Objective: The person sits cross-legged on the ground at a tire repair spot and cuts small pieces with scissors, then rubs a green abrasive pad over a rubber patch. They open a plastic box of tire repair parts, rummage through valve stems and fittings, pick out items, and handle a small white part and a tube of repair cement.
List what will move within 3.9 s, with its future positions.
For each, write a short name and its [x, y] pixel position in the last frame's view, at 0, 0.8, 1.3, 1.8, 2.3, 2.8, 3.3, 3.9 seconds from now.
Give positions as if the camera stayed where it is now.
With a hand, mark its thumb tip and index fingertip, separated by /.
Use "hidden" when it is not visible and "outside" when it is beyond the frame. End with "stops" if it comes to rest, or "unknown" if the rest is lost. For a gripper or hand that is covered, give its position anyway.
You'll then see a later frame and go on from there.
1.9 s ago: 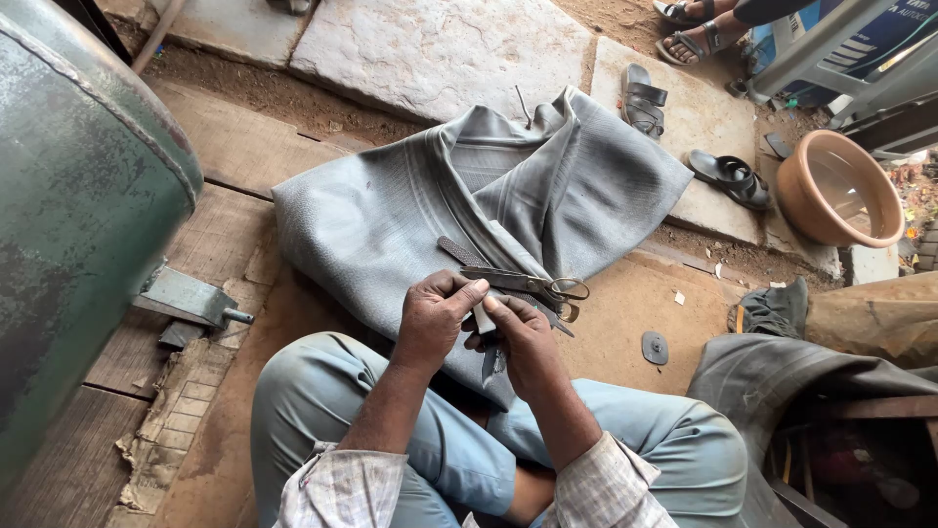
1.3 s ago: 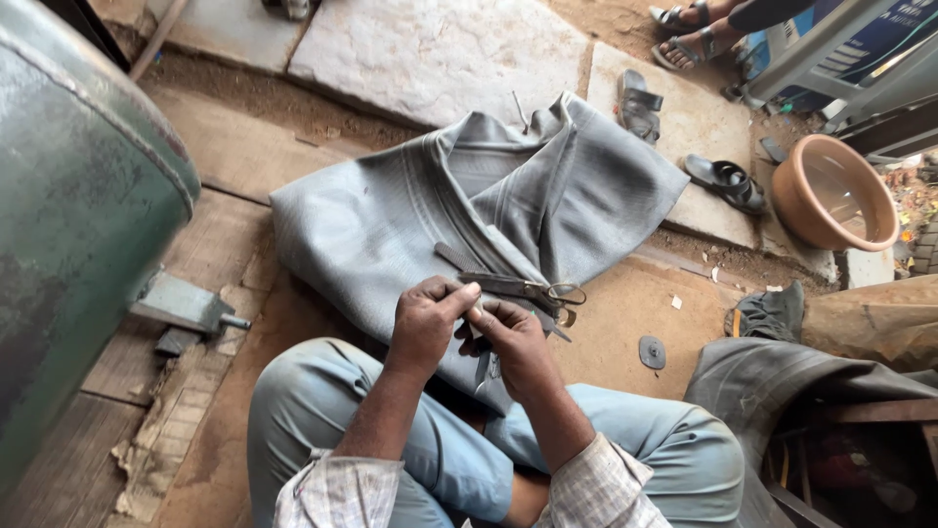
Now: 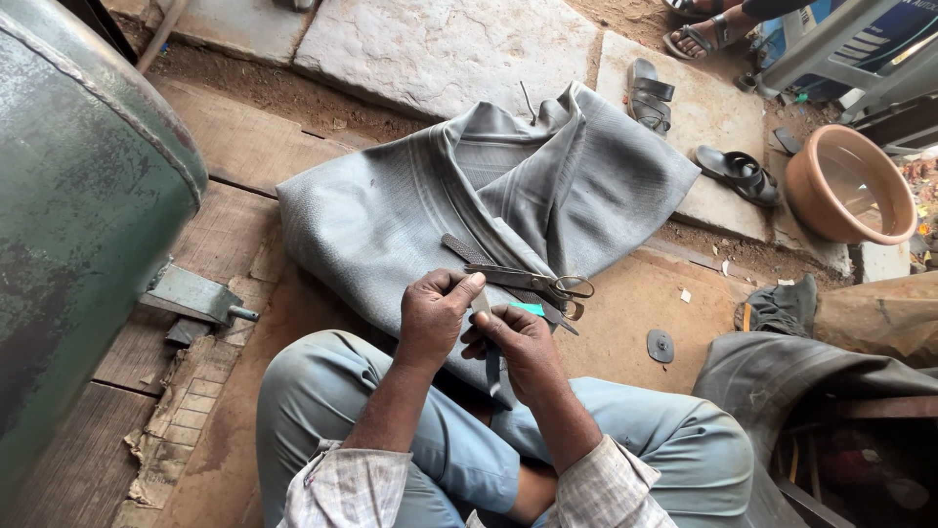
left hand: [478, 275]/[478, 290] [490, 288]/[484, 303] [474, 263]/[488, 298] [488, 285]/[486, 300] [475, 274]/[482, 296] [490, 290]/[487, 304] [485, 287]/[484, 297] [479, 283]/[481, 291]
right hand: [483, 316]/[476, 322] [491, 319]/[479, 317] [505, 306]/[485, 313] [497, 311]/[487, 318] [500, 315]/[486, 319] stops

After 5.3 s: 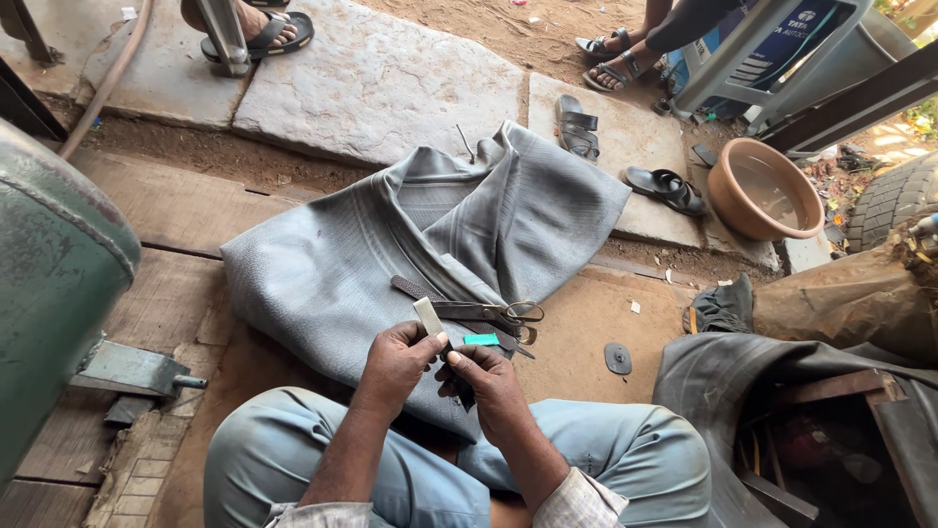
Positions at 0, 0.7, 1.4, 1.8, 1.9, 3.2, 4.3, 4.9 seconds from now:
left hand: [443, 335]/[446, 343] [413, 310]/[418, 318] [432, 317]/[436, 331] [407, 304]/[421, 313] [407, 304]/[418, 316] [437, 327]/[439, 333] [433, 322]/[433, 326] [434, 323]/[435, 325]

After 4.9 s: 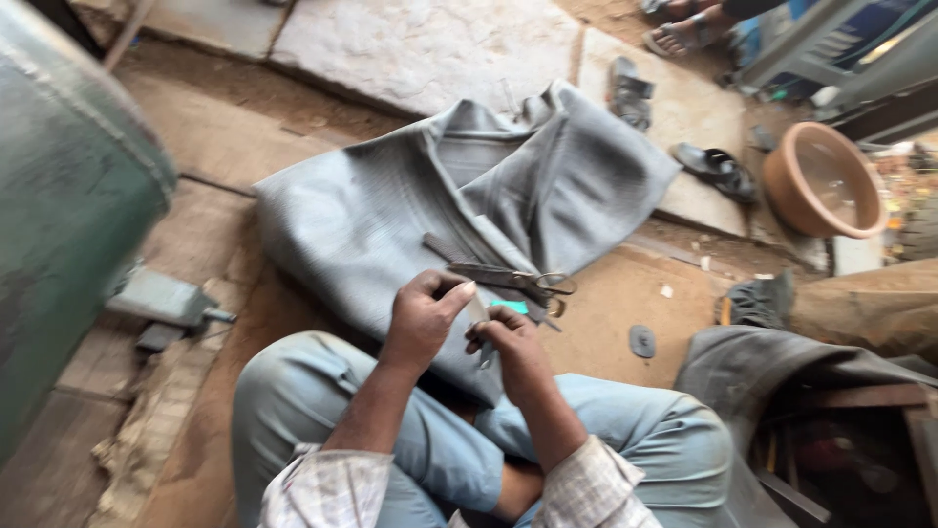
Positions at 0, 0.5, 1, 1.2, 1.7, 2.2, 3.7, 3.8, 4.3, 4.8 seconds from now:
black rubber strip with white backing: [481, 320] [476, 321] [471, 325] [470, 322] [483, 303] [493, 303] stops
left hand: [468, 285]/[468, 287] [453, 286]/[461, 288] [456, 281]/[458, 283] [458, 279]/[459, 283] [476, 285]/[479, 288] [492, 312]/[487, 308] [491, 324]/[484, 318] [492, 325]/[483, 320] [490, 321]/[482, 318] [486, 311]/[481, 311]
right hand: [481, 326]/[476, 324] [476, 328]/[471, 326] [471, 331]/[468, 332] [471, 332]/[466, 331] [486, 325]/[476, 319] [513, 297]/[521, 263] [515, 300]/[530, 268] [516, 300]/[530, 271] [523, 299]/[534, 273] [525, 297]/[537, 275]

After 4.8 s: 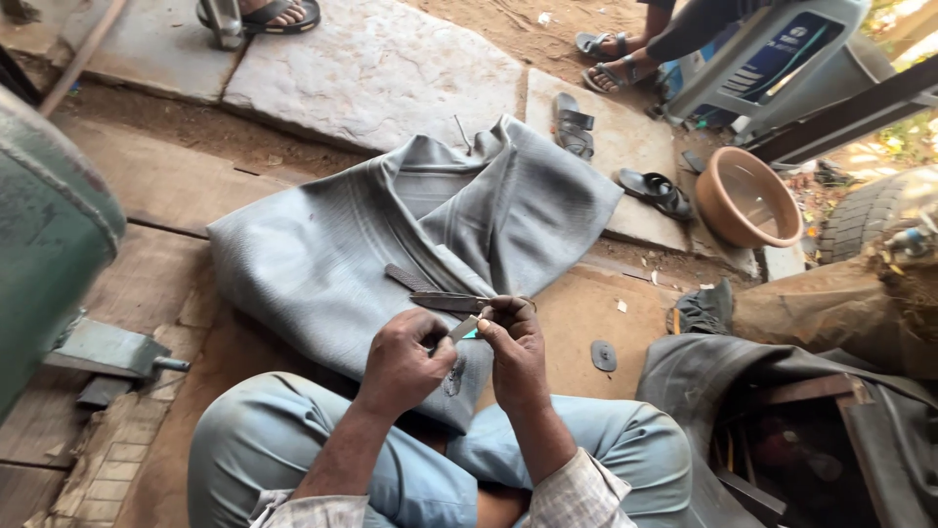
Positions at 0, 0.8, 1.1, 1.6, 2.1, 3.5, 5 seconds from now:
black rubber strip with white backing: [454, 333] [451, 337] [411, 336] [435, 331] [423, 336] [420, 300] [420, 300]
small green patch strip: [469, 334] [469, 334] [469, 334] [508, 325] [474, 333] [471, 325] [474, 320]
left hand: [446, 341]/[442, 341] [444, 342]/[440, 341] [418, 311]/[420, 310] [437, 303]/[425, 284] [437, 304]/[429, 288] [468, 335]/[467, 327] [466, 325]/[463, 319]
right hand: [484, 323]/[495, 301] [470, 331]/[466, 323] [520, 312]/[513, 309] [532, 319]/[531, 313] [495, 337]/[495, 336] [510, 320]/[502, 310] [496, 322]/[500, 318]

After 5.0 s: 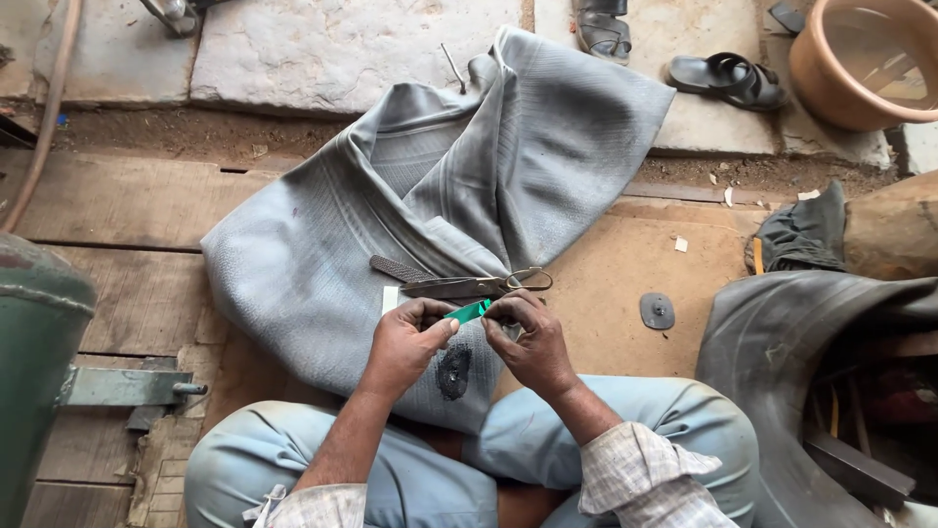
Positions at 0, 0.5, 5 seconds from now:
small green patch strip: [467, 312] [471, 312] [548, 307]
right hand: [485, 321]/[489, 315] [497, 311]/[503, 296] outside

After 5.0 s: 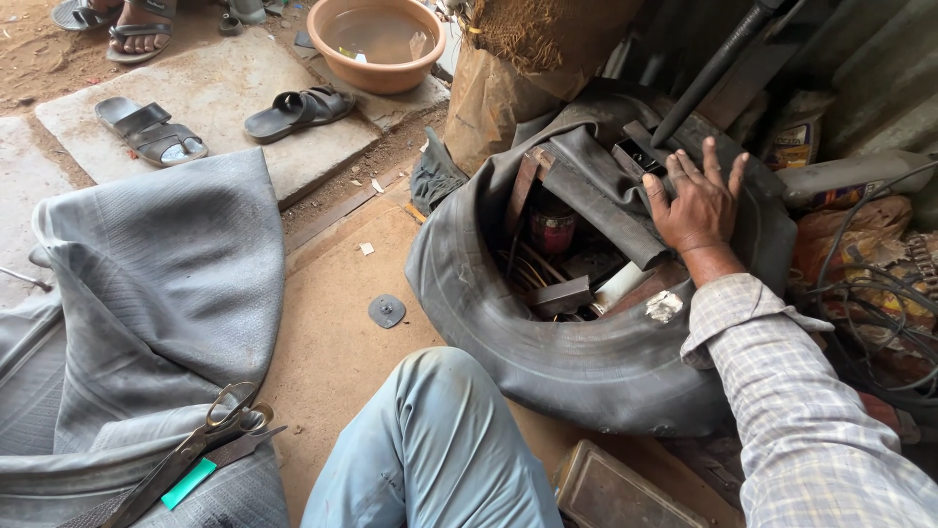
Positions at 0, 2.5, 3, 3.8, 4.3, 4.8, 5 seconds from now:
dark rectangular metal block: [560, 296] [544, 289] [590, 249] hidden hidden hidden hidden
right hand: [645, 177]/[679, 148] [551, 274]/[564, 271] [591, 246]/[596, 250] [320, 295]/[313, 291] [264, 360]/[266, 356] [272, 371]/[278, 365] [269, 374]/[275, 368]

